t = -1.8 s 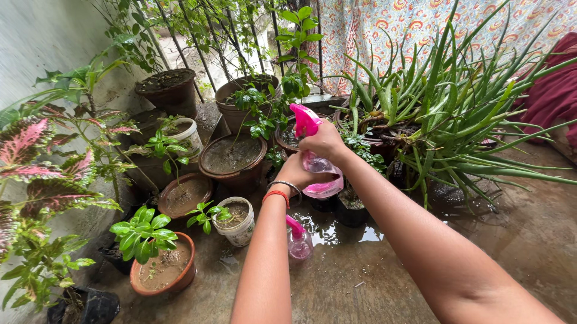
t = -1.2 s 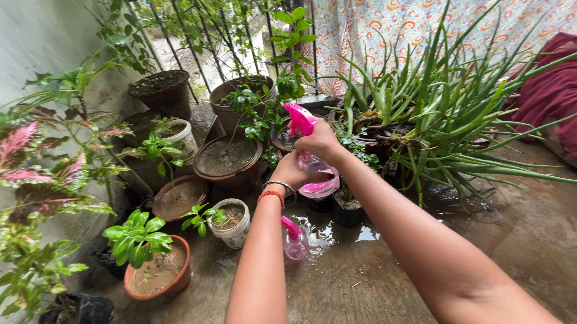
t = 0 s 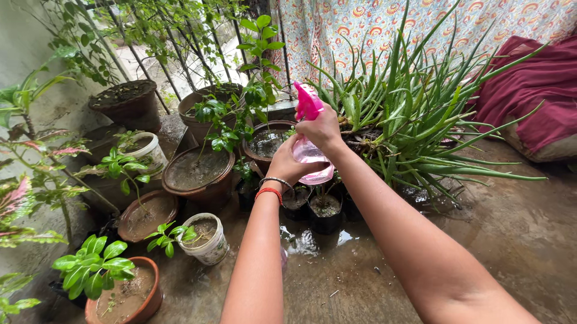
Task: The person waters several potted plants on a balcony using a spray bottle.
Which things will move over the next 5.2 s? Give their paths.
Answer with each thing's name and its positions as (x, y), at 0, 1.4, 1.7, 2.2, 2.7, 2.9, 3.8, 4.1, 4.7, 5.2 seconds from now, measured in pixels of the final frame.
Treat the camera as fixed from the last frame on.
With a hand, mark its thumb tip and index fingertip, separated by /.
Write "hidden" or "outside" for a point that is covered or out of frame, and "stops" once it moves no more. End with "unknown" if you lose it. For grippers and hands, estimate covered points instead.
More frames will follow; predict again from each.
clear pink spray bottle with pink trigger: (311, 135) (283, 144) (256, 153) (227, 159) (231, 157) (232, 154) (192, 177) (166, 191) (123, 212) (110, 207)
left hand: (325, 166)/(305, 134) (307, 177)/(280, 143) (278, 186)/(248, 154) (250, 190)/(224, 160) (252, 188)/(227, 158) (254, 186)/(228, 154) (219, 208)/(195, 178) (196, 221)/(168, 188) (162, 243)/(121, 205) (152, 241)/(109, 204)
right hand: (298, 125)/(297, 110) (270, 132)/(267, 119) (241, 143)/(239, 128) (206, 157)/(203, 134) (218, 154)/(210, 135) (218, 149)/(212, 134) (175, 175)/(165, 155) (147, 185)/(140, 173) (100, 212)/(88, 192) (90, 206)/(77, 186)

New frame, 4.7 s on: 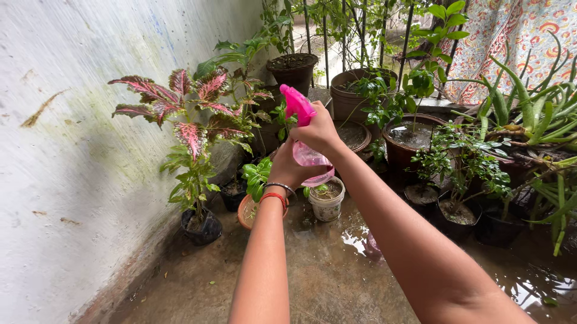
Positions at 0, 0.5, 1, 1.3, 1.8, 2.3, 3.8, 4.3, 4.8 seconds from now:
clear pink spray bottle with pink trigger: (307, 139) (303, 131) (317, 129) (328, 132) (350, 137) (383, 130) (526, 127) outside (563, 116)
left hand: (329, 171)/(305, 134) (327, 165)/(301, 129) (338, 163)/(312, 131) (350, 162)/(326, 128) (370, 170)/(348, 128) (398, 165)/(378, 129) (537, 170)/(508, 126) outside outside/(541, 114)
right hand: (294, 133)/(291, 116) (290, 126)/(287, 110) (302, 123)/(299, 107) (316, 127)/(312, 110) (337, 130)/(334, 115) (370, 124)/(369, 107) (517, 112)/(523, 97) outside (555, 95)/(557, 88)

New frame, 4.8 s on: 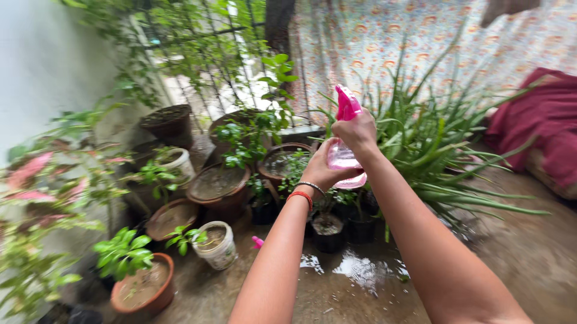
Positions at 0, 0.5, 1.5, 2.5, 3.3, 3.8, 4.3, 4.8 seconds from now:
clear pink spray bottle with pink trigger: (347, 140) (246, 157) (71, 228) (53, 234) (62, 239) (140, 268) (173, 277) (176, 276)
left hand: (361, 174)/(337, 140) (269, 186)/(245, 158) (108, 250)/(76, 226) (90, 261)/(53, 232) (98, 264)/(64, 237) (173, 284)/(148, 258) (198, 288)/(189, 271) (198, 290)/(190, 274)
right hand: (339, 125)/(340, 119) (232, 147)/(230, 138) (28, 230)/(26, 210) (24, 240)/(21, 222) (34, 246)/(29, 226) (116, 274)/(107, 256) (152, 281)/(155, 270) (158, 278)/(162, 268)

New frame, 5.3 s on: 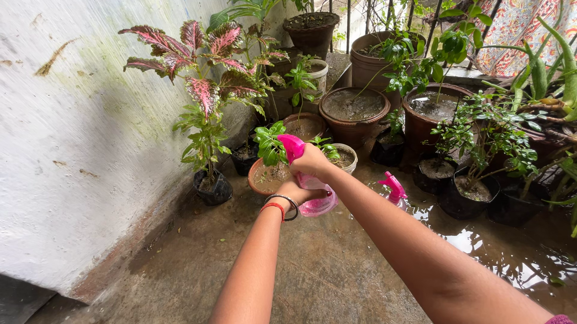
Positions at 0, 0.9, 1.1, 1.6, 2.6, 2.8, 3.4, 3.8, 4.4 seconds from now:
clear pink spray bottle with pink trigger: (307, 176) (313, 170) (317, 167) (334, 161) (340, 144) (327, 138) (252, 138) (228, 133) (223, 106)
left hand: (327, 197)/(319, 180) (330, 192)/(321, 170) (332, 192)/(325, 172) (347, 187)/(339, 165) (357, 169)/(349, 149) (343, 167)/(334, 144) (270, 175)/(260, 137) (250, 169)/(234, 131) (248, 148)/(229, 106)
right hand: (293, 170)/(295, 163) (299, 165)/(301, 159) (303, 162)/(304, 155) (321, 156)/(320, 143) (327, 136)/(325, 124) (312, 129)/(310, 118) (228, 120)/(235, 114) (206, 118)/(209, 110) (189, 107)/(193, 79)

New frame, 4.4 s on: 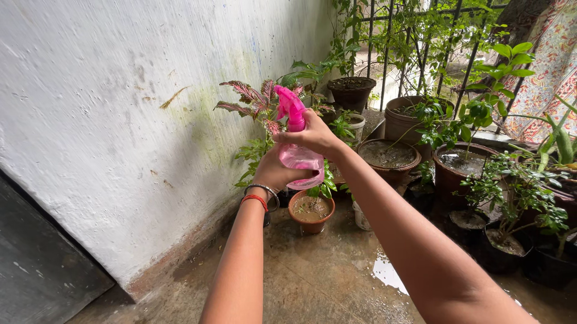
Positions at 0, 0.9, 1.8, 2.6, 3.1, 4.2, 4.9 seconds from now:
clear pink spray bottle with pink trigger: (298, 141) (306, 132) (326, 125) (307, 128) (284, 143) (278, 187) (279, 190)
left hand: (312, 174)/(299, 142) (327, 158)/(294, 122) (347, 153)/(319, 120) (327, 163)/(294, 124) (303, 173)/(281, 140) (295, 211)/(289, 192) (295, 213)/(291, 198)
right hand: (278, 139)/(280, 120) (292, 130)/(292, 111) (312, 122)/(316, 104) (292, 125)/(296, 103) (270, 142)/(268, 121) (267, 184)/(272, 177) (267, 187)/(272, 182)

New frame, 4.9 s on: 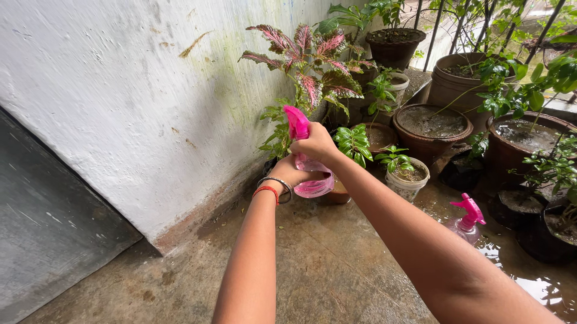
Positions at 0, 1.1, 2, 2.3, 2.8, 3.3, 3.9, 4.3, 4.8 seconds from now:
clear pink spray bottle with pink trigger: (307, 153) (337, 110) (388, 112) (385, 116) (380, 102) (369, 99) (345, 96) (338, 100) (399, 87)
left hand: (324, 179)/(319, 162) (355, 141)/(337, 110) (406, 140)/(389, 114) (399, 144)/(386, 118) (395, 132)/(377, 101) (386, 130)/(366, 95) (359, 129)/(345, 99) (355, 132)/(341, 95) (419, 123)/(402, 76)
right hand: (294, 149)/(299, 143) (322, 107)/(321, 86) (376, 105)/(377, 92) (373, 109)/(374, 99) (365, 97)/(365, 77) (353, 94)/(349, 69) (325, 89)/(325, 65) (322, 91)/(325, 79) (387, 76)/(387, 59)

